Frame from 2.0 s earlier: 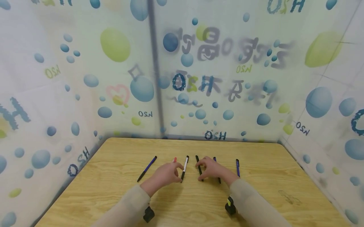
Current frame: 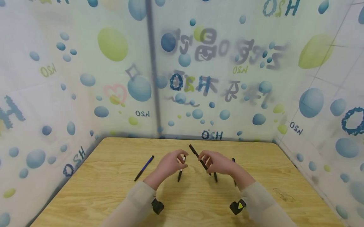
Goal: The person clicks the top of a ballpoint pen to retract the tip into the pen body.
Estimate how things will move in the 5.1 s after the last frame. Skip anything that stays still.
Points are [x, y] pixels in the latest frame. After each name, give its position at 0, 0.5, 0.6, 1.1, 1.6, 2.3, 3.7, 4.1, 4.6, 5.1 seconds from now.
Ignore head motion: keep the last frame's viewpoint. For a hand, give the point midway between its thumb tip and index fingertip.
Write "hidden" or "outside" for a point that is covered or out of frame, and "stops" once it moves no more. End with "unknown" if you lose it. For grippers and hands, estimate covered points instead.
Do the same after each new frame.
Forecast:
black ballpoint pen: [200, 160] [197, 160] [196, 160] [192, 155] [190, 152] [189, 151] [196, 148] [199, 150] [200, 159] [197, 165]
left hand: [185, 160] [187, 149] [188, 148] [188, 143] [188, 138] [187, 138] [181, 136] [174, 143] [169, 155] [169, 162]
right hand: [199, 166] [196, 169] [195, 169] [191, 165] [187, 163] [186, 162] [193, 159] [195, 158] [194, 162] [192, 169]

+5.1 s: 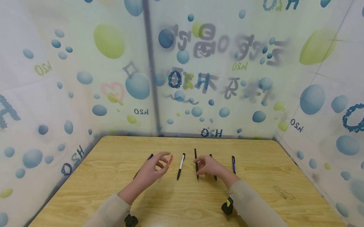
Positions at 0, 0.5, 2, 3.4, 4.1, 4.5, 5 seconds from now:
blue ballpoint pen with black grip: [213, 167] [213, 167] [213, 167] [211, 169] [212, 170] [210, 167] [205, 163]
left hand: [167, 160] [168, 166] [184, 171] [191, 172] [196, 164] [195, 155] [191, 147]
right hand: [191, 168] [192, 172] [205, 168] [207, 175] [209, 176] [207, 173] [201, 169]

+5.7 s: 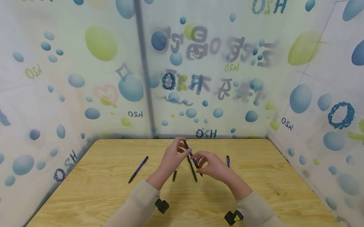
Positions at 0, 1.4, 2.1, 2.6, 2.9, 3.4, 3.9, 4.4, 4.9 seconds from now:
blue ballpoint pen with black grip: [193, 158] [189, 152] [189, 152] [189, 152] [189, 152] [192, 150] [200, 149] [205, 154] [205, 160]
left hand: [186, 144] [186, 138] [187, 140] [187, 141] [187, 141] [186, 139] [179, 145] [171, 152] [166, 159]
right hand: [190, 165] [187, 166] [187, 165] [186, 166] [186, 166] [190, 165] [197, 162] [202, 161] [202, 166]

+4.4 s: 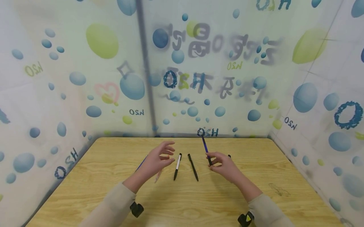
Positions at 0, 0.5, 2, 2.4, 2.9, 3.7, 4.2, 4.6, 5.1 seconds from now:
blue ballpoint pen with black grip: [207, 153] [206, 159] [202, 169] stops
blue ballpoint pen with black grip: [230, 157] [230, 157] [230, 157] [230, 157] [230, 157] [226, 170] [220, 165] [216, 167] [212, 158]
left hand: [172, 151] [167, 158] [178, 168] [183, 170] [185, 170] [189, 169] [192, 163] [194, 158] [194, 151]
right hand: [204, 161] [203, 166] [213, 167] [219, 170] [221, 174] [224, 176] [218, 170] [213, 171] [206, 172]

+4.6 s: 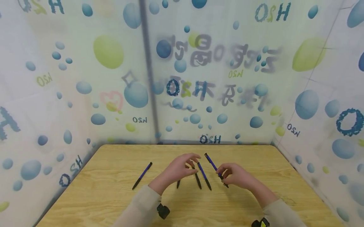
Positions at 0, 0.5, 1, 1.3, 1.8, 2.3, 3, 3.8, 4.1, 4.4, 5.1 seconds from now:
blue ballpoint pen with black grip: [217, 170] [209, 170] [202, 168] [201, 166] [199, 164] [197, 163] [198, 164] [199, 164] [206, 165] [216, 162] [227, 162]
left hand: [197, 164] [197, 157] [196, 154] [196, 152] [196, 149] [195, 148] [195, 151] [193, 152] [189, 155] [179, 157] [154, 161]
right hand: [216, 178] [209, 179] [201, 178] [199, 176] [196, 176] [195, 175] [195, 177] [197, 179] [204, 179] [214, 175] [226, 173]

